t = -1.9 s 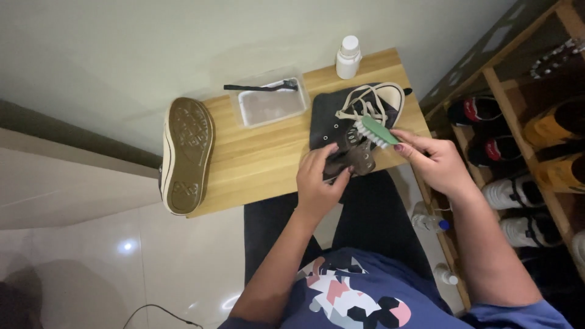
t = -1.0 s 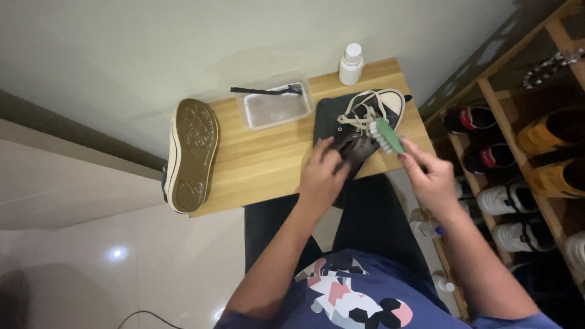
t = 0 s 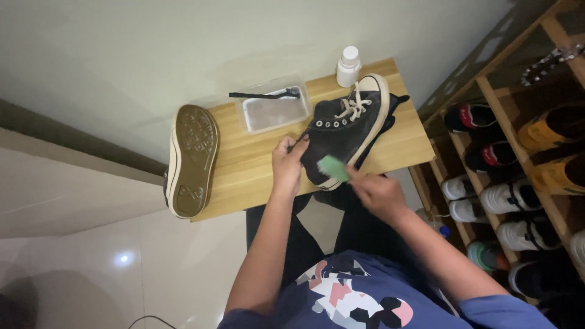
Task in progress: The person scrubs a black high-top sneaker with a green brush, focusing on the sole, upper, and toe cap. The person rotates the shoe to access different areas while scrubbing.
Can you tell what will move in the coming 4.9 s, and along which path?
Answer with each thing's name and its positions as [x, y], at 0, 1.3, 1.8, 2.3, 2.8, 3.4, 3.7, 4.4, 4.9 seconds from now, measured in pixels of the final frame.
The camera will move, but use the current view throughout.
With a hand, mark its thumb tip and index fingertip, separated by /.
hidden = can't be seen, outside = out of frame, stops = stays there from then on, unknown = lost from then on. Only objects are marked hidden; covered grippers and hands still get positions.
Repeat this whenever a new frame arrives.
black high-top sneaker: [346, 133] [334, 131] [333, 129] [332, 130] [331, 130] [330, 131] [328, 131] [328, 132] [335, 136]
green scrub brush: [335, 169] [361, 147] [346, 157] [365, 138] [326, 175] [331, 167] [350, 144] [387, 107] [366, 137]
left hand: [308, 138]/[301, 148] [329, 186]/[314, 147] [327, 183]/[312, 147] [327, 184]/[310, 147] [323, 184]/[310, 145] [321, 188]/[312, 147] [319, 186]/[308, 149] [319, 186]/[307, 151] [321, 187]/[315, 157]
right hand: [351, 183]/[351, 183] [373, 161]/[378, 167] [361, 167]/[366, 172] [376, 153]/[372, 145] [346, 179]/[344, 179] [354, 169]/[350, 170] [369, 148]/[373, 157] [395, 123]/[392, 115] [384, 143]/[384, 149]

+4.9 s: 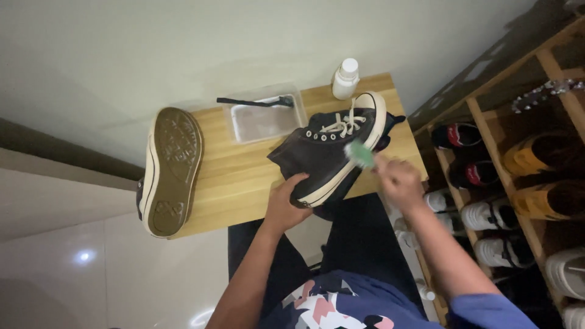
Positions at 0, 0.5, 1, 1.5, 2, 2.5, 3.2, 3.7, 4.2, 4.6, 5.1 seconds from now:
green scrub brush: [361, 155] [356, 158] [381, 139] [364, 152] [361, 155] [368, 158] [362, 151] [355, 159] [332, 184] [343, 173] [332, 186]
left hand: [313, 206]/[308, 174] [312, 205]/[306, 174] [314, 204]/[309, 175] [314, 205]/[309, 174] [311, 205]/[290, 161] [315, 204]/[279, 155] [314, 207]/[280, 157] [316, 205]/[272, 152] stops
right hand: [379, 163]/[379, 169] [367, 170]/[373, 183] [392, 155]/[394, 176] [379, 165]/[380, 174] [373, 170]/[369, 162] [380, 171]/[380, 158] [387, 171]/[376, 163] [377, 175]/[372, 165] [345, 195]/[341, 190] [358, 182]/[356, 181] [346, 193]/[342, 189]

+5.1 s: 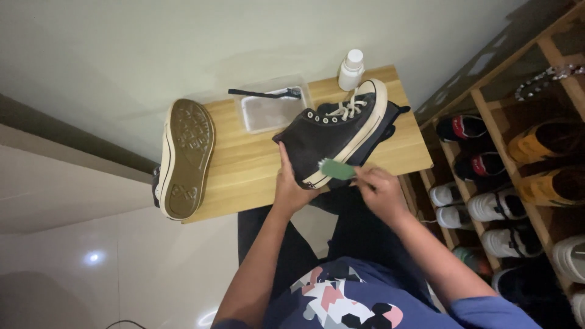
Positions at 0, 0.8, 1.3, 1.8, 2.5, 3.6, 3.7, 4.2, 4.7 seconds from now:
black high-top sneaker: [334, 136] [333, 136] [337, 136] [348, 146] [356, 134] [353, 153] stops
green scrub brush: [338, 170] [374, 134] [389, 125] [374, 149] [420, 147] [367, 141] [407, 120] [379, 139] [368, 114]
left hand: [322, 185]/[281, 134] [322, 184]/[281, 132] [322, 185]/[282, 134] [320, 189]/[320, 153] [329, 144]/[331, 140] [343, 188]/[342, 192] [343, 187]/[343, 192] [341, 185]/[341, 193] [348, 191]/[345, 195]
right hand: [352, 177]/[348, 173] [389, 153]/[385, 147] [401, 141]/[396, 138] [385, 161]/[386, 151] [427, 166]/[429, 162] [381, 159]/[378, 150] [412, 142]/[417, 126] [390, 161]/[385, 159] [386, 131]/[388, 117]

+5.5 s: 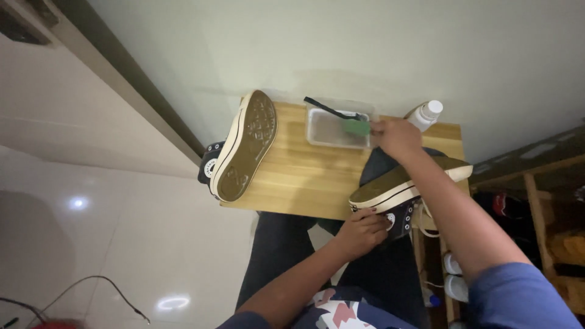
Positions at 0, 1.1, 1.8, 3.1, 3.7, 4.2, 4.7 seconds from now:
black high-top sneaker: [402, 193] [414, 202] [413, 198] [412, 201] [411, 199] [415, 201] [414, 205]
green scrub brush: [358, 127] [452, 188] [445, 187] outside [573, 176] [561, 166] [415, 199]
left hand: [389, 231]/[385, 232] [380, 219]/[375, 179] [380, 217]/[373, 173] [373, 219]/[379, 202] [376, 218]/[377, 194] [380, 219]/[383, 197] [376, 223]/[378, 198]
right hand: [374, 134]/[371, 130] [457, 212]/[462, 200] [453, 216]/[450, 210] outside unknown

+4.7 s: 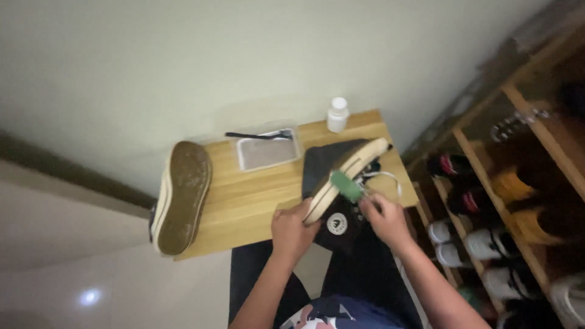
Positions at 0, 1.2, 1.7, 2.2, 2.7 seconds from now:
green scrub brush: [348, 187] [371, 165] [342, 184] [336, 189] [369, 159]
right hand: [363, 201]/[362, 204] [381, 183]/[379, 181] [359, 201]/[356, 196] [354, 204]/[353, 201] [380, 180]/[378, 176]

